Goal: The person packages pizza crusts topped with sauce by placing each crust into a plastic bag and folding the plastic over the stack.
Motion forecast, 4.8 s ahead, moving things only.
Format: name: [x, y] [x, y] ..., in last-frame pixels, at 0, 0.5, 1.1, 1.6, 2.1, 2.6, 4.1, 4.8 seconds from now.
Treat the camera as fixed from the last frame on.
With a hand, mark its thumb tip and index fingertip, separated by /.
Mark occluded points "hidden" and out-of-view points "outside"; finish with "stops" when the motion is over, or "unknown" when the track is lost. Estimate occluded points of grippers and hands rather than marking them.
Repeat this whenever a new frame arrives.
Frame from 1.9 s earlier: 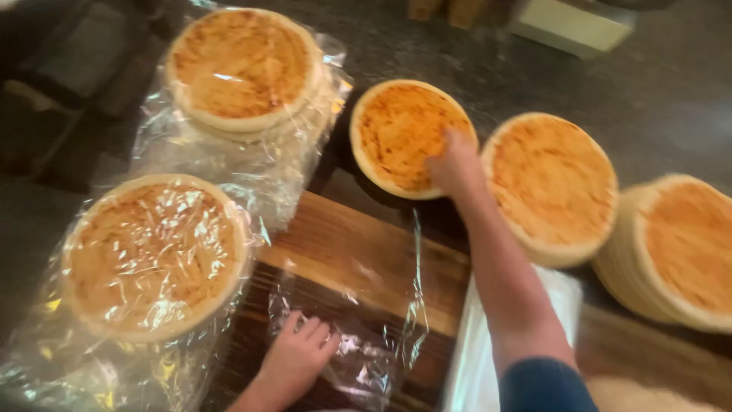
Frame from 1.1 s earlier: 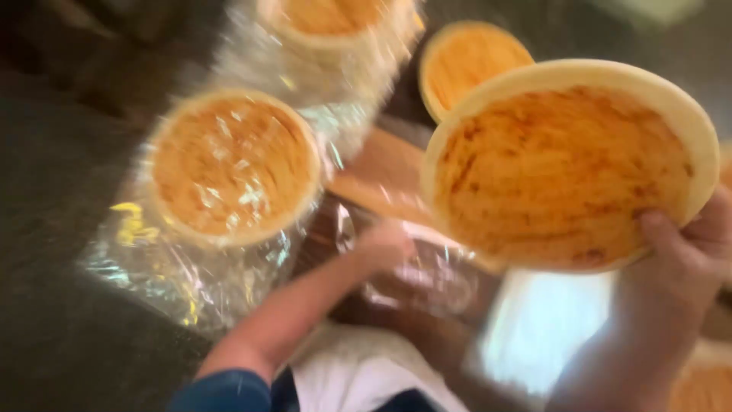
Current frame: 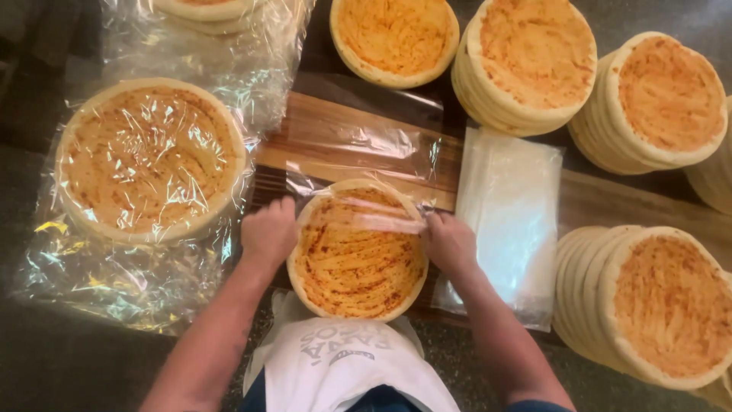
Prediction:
sauced pizza crust: [358, 252] [379, 219] outside [94, 156] [139, 149] [169, 163] stops
clear plastic bag: [366, 160] [374, 234] [58, 123] [94, 207] [133, 189] [202, 188] stops
clear plastic bag: hidden hidden hidden hidden hidden [512, 215] outside [477, 182]
clear plastic bag: hidden hidden hidden hidden hidden hidden outside [424, 184]
left hand: [291, 219]/[287, 212] [276, 260]/[280, 266] outside outside [119, 179]/[58, 127] [482, 289]/[481, 286] [618, 321]/[620, 323] [491, 237]/[501, 213]
right hand: [426, 230]/[429, 223] [474, 258]/[469, 264] [431, 123]/[423, 98] [240, 169]/[259, 164] [379, 293]/[376, 294] [492, 316]/[498, 309] [661, 370]/[726, 393] [525, 267]/[529, 263]

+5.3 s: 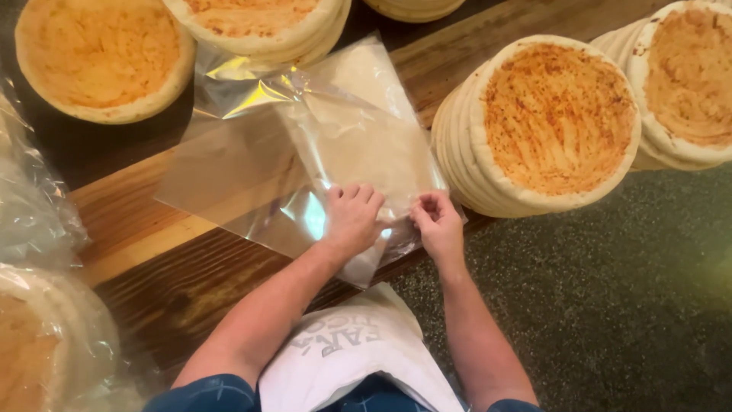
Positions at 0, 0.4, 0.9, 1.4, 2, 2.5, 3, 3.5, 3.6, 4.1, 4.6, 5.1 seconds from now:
clear plastic bag: [315, 143] [320, 146] [304, 142] [304, 141] [303, 142] [304, 141] [268, 156] [178, 200] [176, 194] [100, 228] [191, 197] [203, 215]
left hand: [386, 222]/[377, 207] [385, 209]/[378, 207] [373, 217]/[357, 207] [364, 218]/[349, 206] [350, 236]/[336, 218] [344, 221]/[329, 208] [311, 205]/[310, 204] [227, 202]/[218, 184] [191, 210]/[177, 175] outside [170, 283]/[172, 280] [228, 279]/[220, 268]
right hand: [416, 208]/[421, 198] [397, 204]/[394, 208] [360, 193]/[365, 201] [364, 197]/[370, 206] [389, 180]/[390, 184] [376, 175]/[377, 191] [317, 179]/[328, 207] [234, 214]/[240, 176] [254, 181]/[254, 188] [214, 167]/[208, 172] [283, 216]/[280, 191] [123, 13]/outside

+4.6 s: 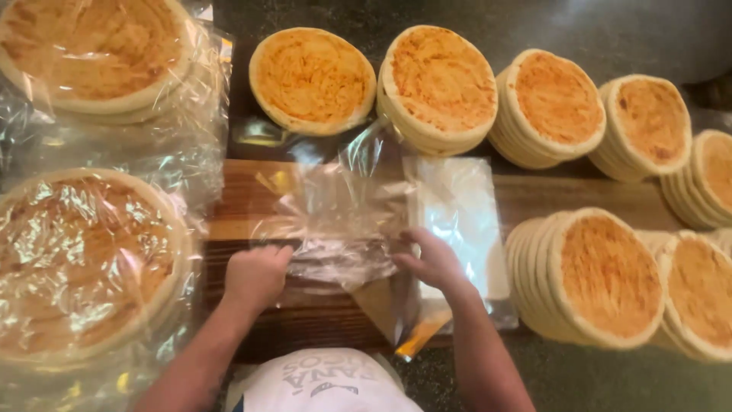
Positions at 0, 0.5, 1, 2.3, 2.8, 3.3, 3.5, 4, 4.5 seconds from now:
sauced pizza crust: [311, 79] [314, 78] [322, 49] [324, 292] [316, 226] outside outside [89, 245] [78, 248]
clear plastic bag: [337, 206] [316, 223] [320, 218] [321, 258] [332, 254] outside outside [111, 291] [78, 290]
left hand: [277, 264]/[280, 263] [315, 284]/[311, 272] [318, 263]/[314, 271] [248, 327]/[247, 328] [120, 235]/[116, 282] outside outside outside [427, 303]/[426, 278]
right hand: [398, 252]/[400, 233] [343, 69]/[348, 48] [367, 41]/[374, 28] [395, 298]/[402, 301] [490, 195]/[484, 195] [313, 287]/[293, 286] [197, 279]/[200, 260] [282, 253]/[287, 258] [454, 263]/[459, 263]

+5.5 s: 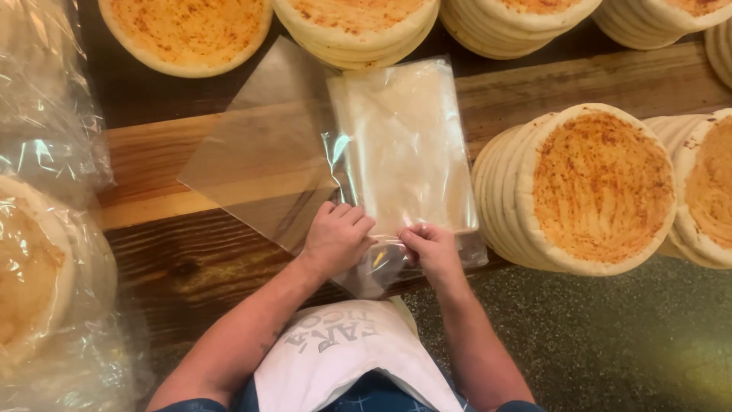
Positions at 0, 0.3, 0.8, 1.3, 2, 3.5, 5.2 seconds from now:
sauced pizza crust: [185, 21] [185, 21] [185, 21] [185, 21] [185, 21] [325, 305] outside
clear plastic bag: [400, 160] [402, 164] [397, 168] [306, 176] [244, 191] [242, 182] outside
left hand: [376, 240]/[366, 227] [393, 250]/[380, 232] [364, 215]/[366, 214] [319, 200]/[320, 187] [195, 262]/[196, 247] [247, 229]/[256, 225] outside
right hand: [401, 232]/[403, 237] [386, 219]/[387, 240] [393, 218]/[395, 246] [321, 196]/[337, 170] [292, 256]/[302, 237] [372, 294]/[374, 272] unknown

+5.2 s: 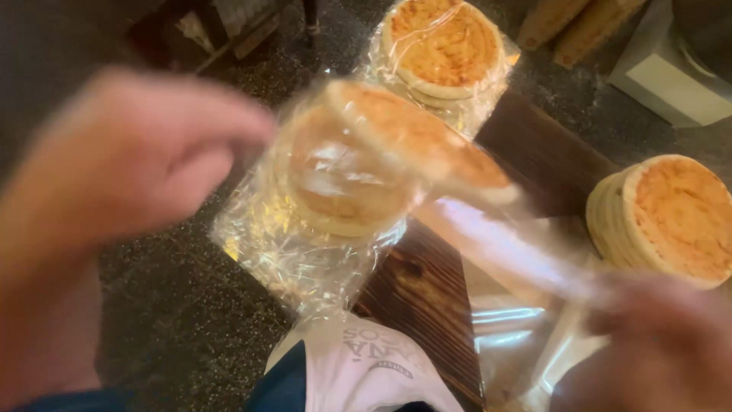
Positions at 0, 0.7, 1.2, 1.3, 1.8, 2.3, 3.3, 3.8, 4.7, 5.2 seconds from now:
sauced pizza crust: [421, 140] [352, 169] [325, 162] stops
clear plastic bag: [417, 183] [332, 208] [302, 188] stops
clear plastic bag: hidden hidden [596, 347] [589, 348] [583, 344] [591, 352] [600, 348] [572, 336] [544, 246] [493, 259]
left hand: [222, 137]/[273, 156] [313, 169]/[299, 121] [535, 399]/[554, 368] [542, 406]/[561, 376] [551, 361]/[546, 356] [565, 364]/[562, 362] [574, 374]/[563, 355] [554, 278]/[555, 277] [519, 182]/[521, 183] [453, 270]/[450, 272]

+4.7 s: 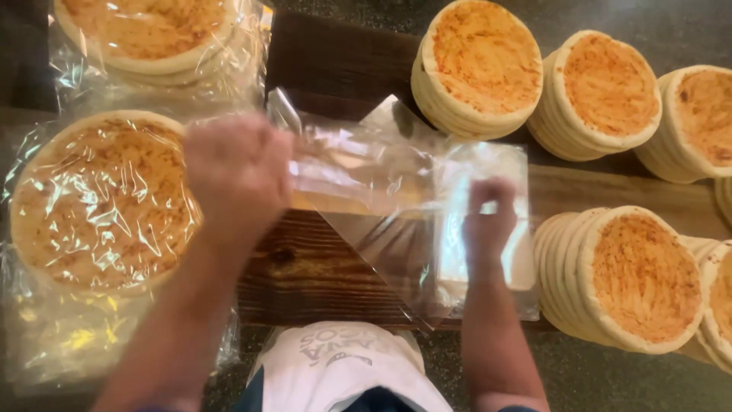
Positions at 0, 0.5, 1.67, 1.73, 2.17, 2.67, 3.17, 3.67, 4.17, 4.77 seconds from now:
sauced pizza crust: [483, 57] [488, 61] [373, 272] [370, 268] [366, 265] [374, 191] [350, 44] [337, 79] stops
clear plastic bag: [372, 172] [365, 196] [359, 165] [354, 164] [362, 193] [378, 173] [348, 65] [334, 112] stops
clear plastic bag: hidden hidden hidden hidden hidden hidden hidden [483, 214] [486, 221] [501, 219]
left hand: [268, 143]/[273, 142] [327, 233]/[327, 236] [354, 215]/[357, 211] [356, 226]/[352, 218] [299, 262]/[290, 256] [281, 116]/[276, 146] [254, 100]/[261, 107] [432, 260]/[439, 236] [458, 246]/[451, 246] [476, 255]/[465, 245]
right hand: [474, 189]/[477, 194] [494, 115]/[532, 118] [422, 291]/[437, 274] [421, 271]/[447, 248] [437, 276]/[441, 269] [540, 150]/[528, 140] [444, 111]/[441, 109] [466, 248]/[496, 242] [483, 263]/[476, 266] [477, 243]/[476, 262]

